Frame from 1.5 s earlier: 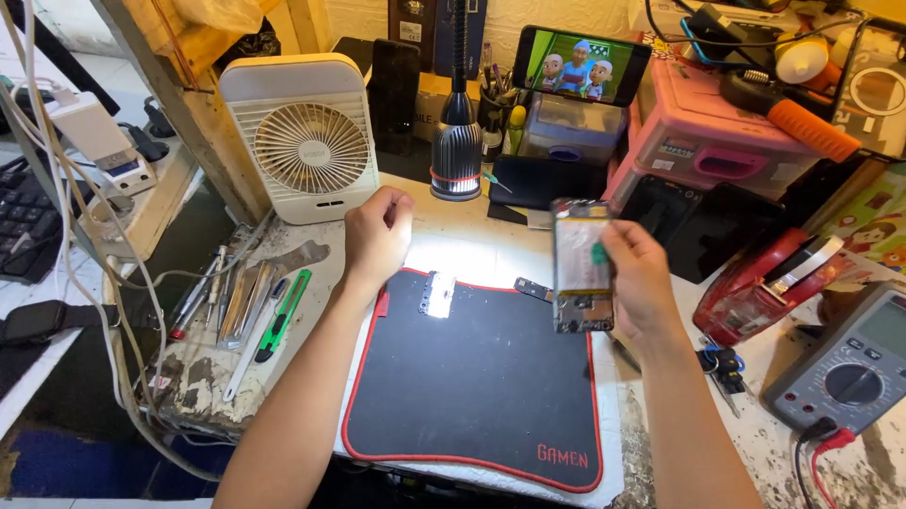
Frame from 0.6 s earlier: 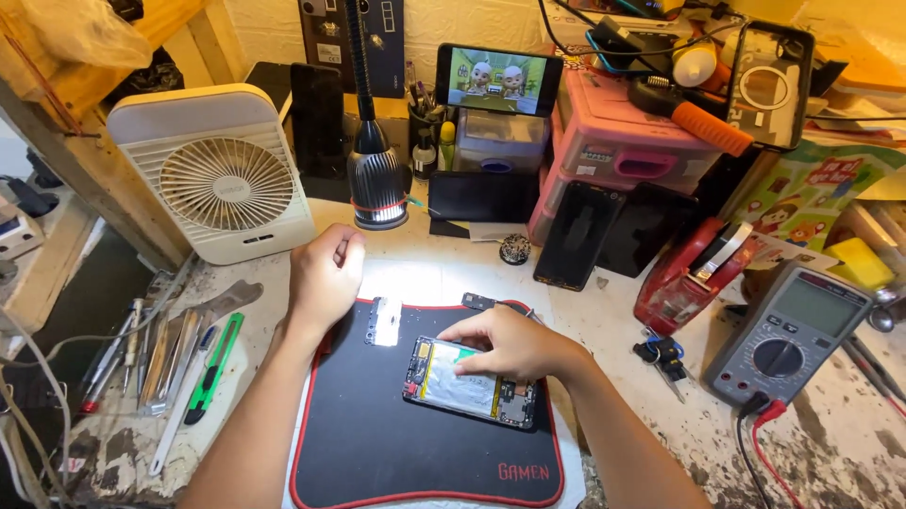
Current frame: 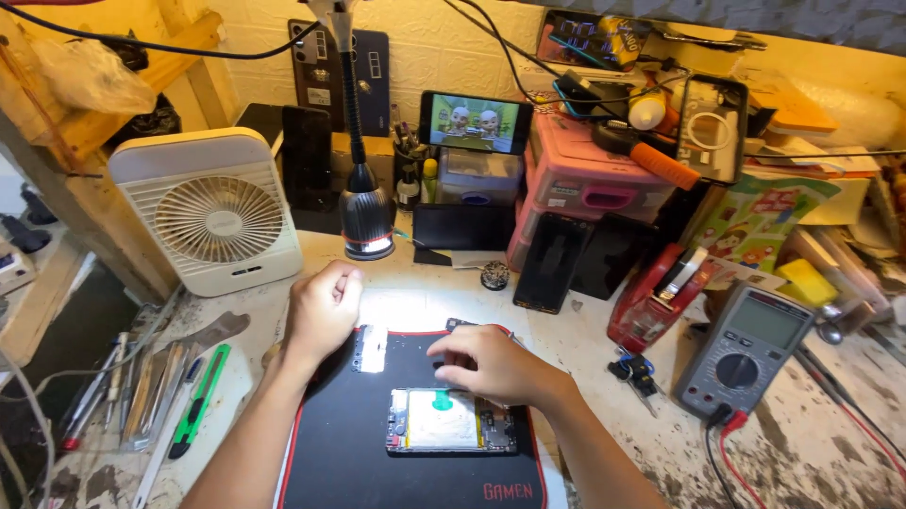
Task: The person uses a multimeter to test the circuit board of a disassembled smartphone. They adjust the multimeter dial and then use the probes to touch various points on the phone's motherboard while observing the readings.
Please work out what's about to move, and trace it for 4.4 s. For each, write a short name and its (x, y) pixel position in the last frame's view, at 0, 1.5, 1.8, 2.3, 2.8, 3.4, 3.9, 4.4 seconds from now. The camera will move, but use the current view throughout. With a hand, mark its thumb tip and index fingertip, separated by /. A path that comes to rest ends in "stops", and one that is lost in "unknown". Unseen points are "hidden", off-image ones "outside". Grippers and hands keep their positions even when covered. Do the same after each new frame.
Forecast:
left hand: (351, 277)/(354, 289) (363, 279)/(373, 287) (358, 281)/(368, 287) (356, 283)/(366, 285) (359, 283)/(368, 286) (366, 289)/(376, 291) stops
right hand: (439, 372)/(427, 358) (738, 374)/(748, 360) (744, 379)/(737, 359) (747, 377)/(727, 361) (752, 381)/(765, 362) (753, 342)/(789, 325) stops

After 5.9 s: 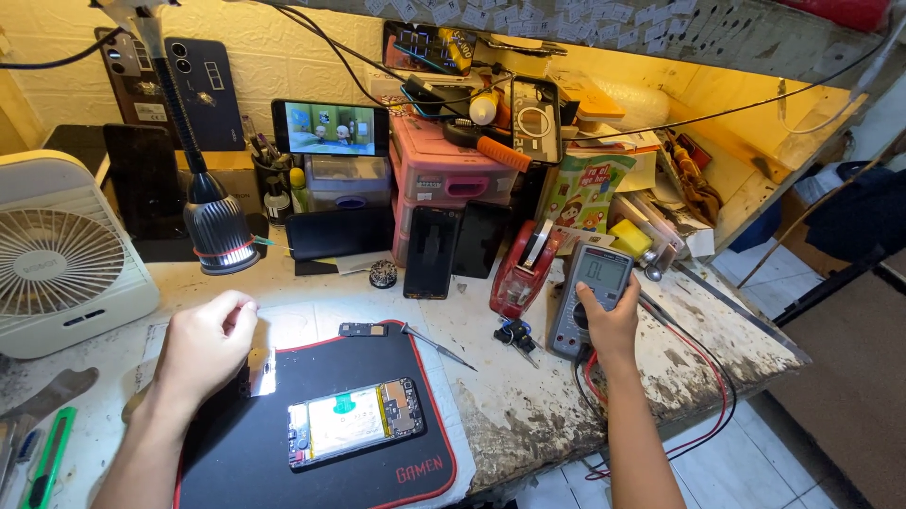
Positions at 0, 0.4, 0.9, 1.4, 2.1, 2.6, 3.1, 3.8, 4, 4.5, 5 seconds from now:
test probe with red lead: (651, 307) (651, 307) (651, 307) (651, 307) (651, 307) (651, 307) (651, 307) (651, 307) (650, 307) (647, 308) (468, 399)
test probe with black lead: (657, 304) (657, 304) (657, 304) (657, 304) (657, 304) (657, 304) (657, 304) (657, 304) (656, 305) (653, 306) (480, 405)
left hand: (244, 312)/(256, 316) (244, 312)/(256, 318) (244, 311)/(258, 315) (247, 312)/(258, 315) (249, 311)/(259, 315) (250, 312)/(261, 314) (250, 312)/(261, 315) (253, 312)/(261, 314) (249, 309)/(257, 313) (260, 313)/(265, 322) (403, 391)/(419, 361)
right hand: (582, 284)/(619, 270) (603, 288)/(628, 276) (605, 291)/(618, 277) (594, 285)/(646, 269) (583, 284)/(601, 276) (582, 285)/(601, 277) (583, 286)/(602, 277) (586, 287)/(603, 280) (659, 287)/(627, 282) (656, 321)/(658, 334) (461, 436)/(458, 422)

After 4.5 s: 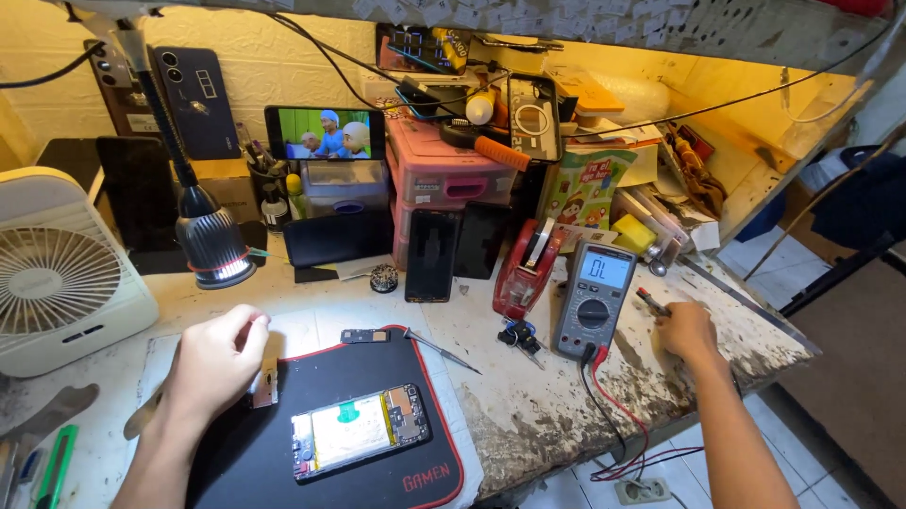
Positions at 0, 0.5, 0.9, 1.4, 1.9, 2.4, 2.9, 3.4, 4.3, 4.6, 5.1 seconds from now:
test probe with red lead: (653, 304) (472, 407) (370, 409) (372, 409) (369, 409) (368, 408) (366, 407) (363, 408) (363, 410) (364, 409) (306, 383)
test probe with black lead: (658, 303) (485, 412) (442, 382) (436, 393) (433, 397) (432, 398) (431, 398) (430, 402) (427, 407) (427, 406) (421, 288)
left hand: (258, 325)/(264, 333) (405, 402)/(421, 370) (385, 379)/(411, 371) (398, 392)/(422, 372) (394, 386)/(424, 374) (393, 388)/(422, 381) (392, 387)/(420, 377) (390, 387)/(420, 381) (390, 389)/(419, 380) (387, 386)/(416, 381) (302, 330)/(321, 332)
right hand: (662, 318)/(665, 331) (465, 445)/(462, 431) (459, 398)/(441, 379) (452, 403)/(437, 397) (447, 409)/(432, 400) (446, 412)/(431, 403) (447, 410)/(430, 404) (443, 411)/(425, 401) (440, 414)/(422, 403) (437, 414)/(418, 416) (411, 295)/(398, 259)

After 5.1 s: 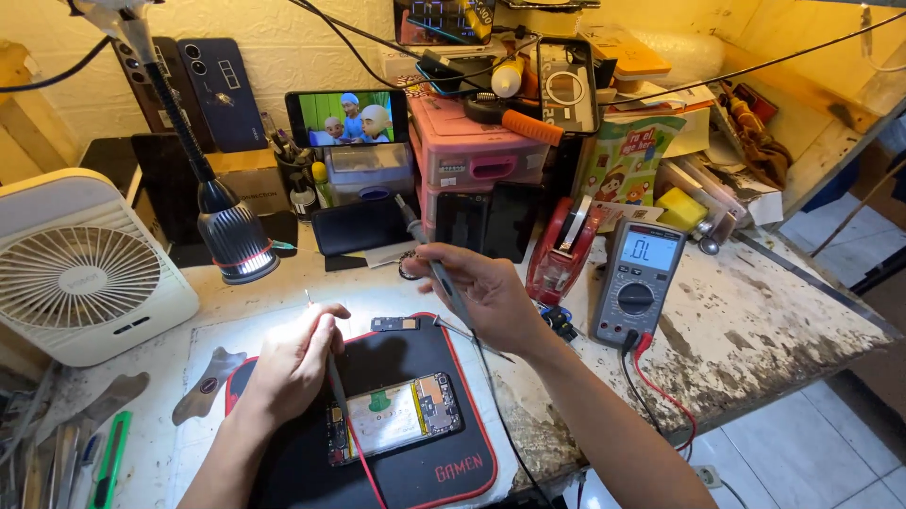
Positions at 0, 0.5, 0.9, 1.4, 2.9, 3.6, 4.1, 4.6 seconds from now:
disassembled smartphone: (394, 418) (394, 418) (394, 418) (397, 413) (406, 369) stops
test probe with red lead: (334, 375) (371, 355) (337, 389) (377, 424) (397, 429) (375, 423) (375, 430) (378, 430)
test probe with black lead: (443, 280) (478, 296) (457, 312) (459, 324) (453, 333) (455, 320) (544, 265) (540, 267)
left hand: (328, 322)/(348, 323) (343, 345)/(355, 317) (362, 344)/(359, 345) (395, 473)/(380, 389) (429, 405)/(408, 389) (414, 385)/(401, 376) (416, 393)/(404, 381) (418, 392)/(405, 382)
right hand: (434, 287)/(419, 249) (465, 278)/(450, 296) (436, 297)/(408, 317) (420, 308)/(423, 315) (423, 312)/(423, 308) (436, 292)/(431, 280) (546, 242)/(579, 197) (540, 243)/(572, 196)

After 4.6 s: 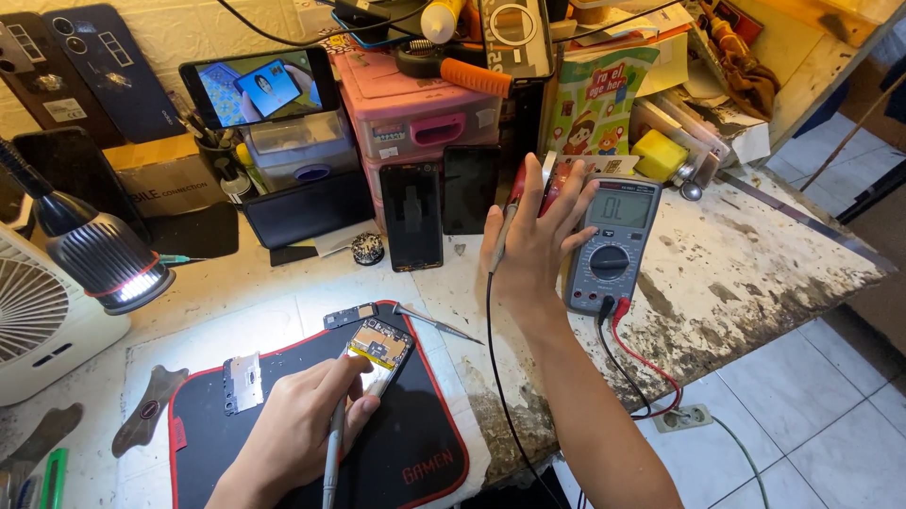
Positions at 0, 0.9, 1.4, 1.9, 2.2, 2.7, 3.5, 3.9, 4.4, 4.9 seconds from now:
test probe with red lead: (335, 441) (282, 392) (250, 382) (236, 388) (179, 390) (248, 403) stops
test probe with black lead: (501, 240) (403, 365) (376, 409) (376, 400) (400, 358) (377, 368) (371, 377) stops
left hand: (376, 395)/(363, 384) (269, 371)/(275, 360) (238, 354)/(246, 359) (225, 348)/(230, 355) (229, 338)/(248, 323) (308, 422)/(304, 417) (306, 415)/(309, 412) (307, 414)/(304, 416) stops
right hand: (500, 212)/(530, 155) (350, 360)/(337, 352) (341, 393)/(316, 387) (340, 375)/(319, 368) (349, 377)/(319, 360) (330, 397)/(323, 398) stops

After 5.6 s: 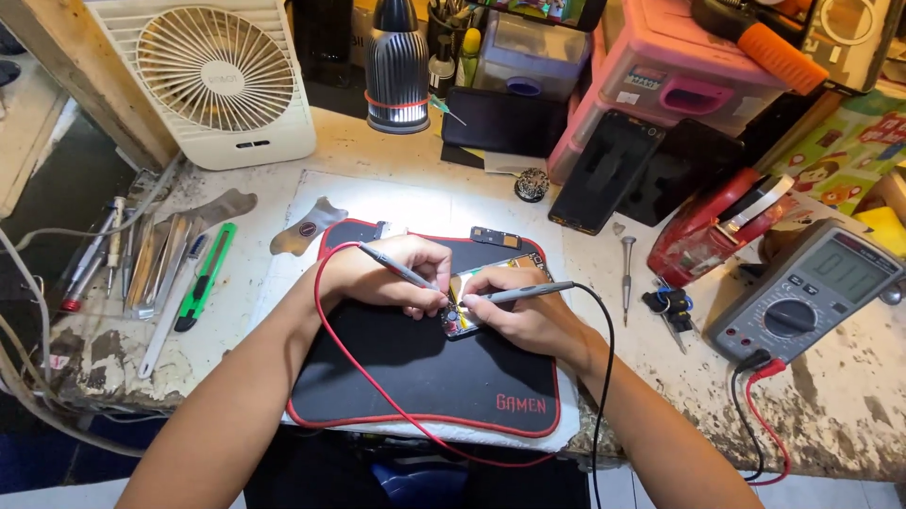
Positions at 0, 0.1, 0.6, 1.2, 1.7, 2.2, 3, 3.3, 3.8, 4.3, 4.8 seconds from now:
test probe with red lead: (399, 269) (401, 269) (407, 268) (397, 267) (398, 268) (391, 265) (404, 273) (407, 266) (417, 264) (413, 257) (413, 254)
test probe with black lead: (525, 293) (526, 291) (524, 297) (517, 297) (521, 298) (526, 300) (530, 292) (536, 296) (551, 282) (547, 286) (556, 277)
left hand: (442, 307)/(440, 302) (444, 306)/(440, 304) (446, 304)/(439, 303) (449, 303)/(437, 303) (454, 304)/(441, 301) (455, 300)/(445, 297) (465, 303)/(457, 299) (463, 293)/(453, 289) (461, 287)/(455, 283) (462, 278)/(453, 276) (467, 275)/(466, 277)
right hand: (466, 297)/(463, 301) (466, 298)/(463, 302) (463, 299)/(460, 304) (466, 301)/(461, 299) (473, 302)/(464, 301) (477, 299)/(463, 297) (484, 294)/(473, 295) (473, 291)/(461, 286) (490, 279)/(478, 263) (483, 281)/(466, 275) (493, 269)/(474, 264)

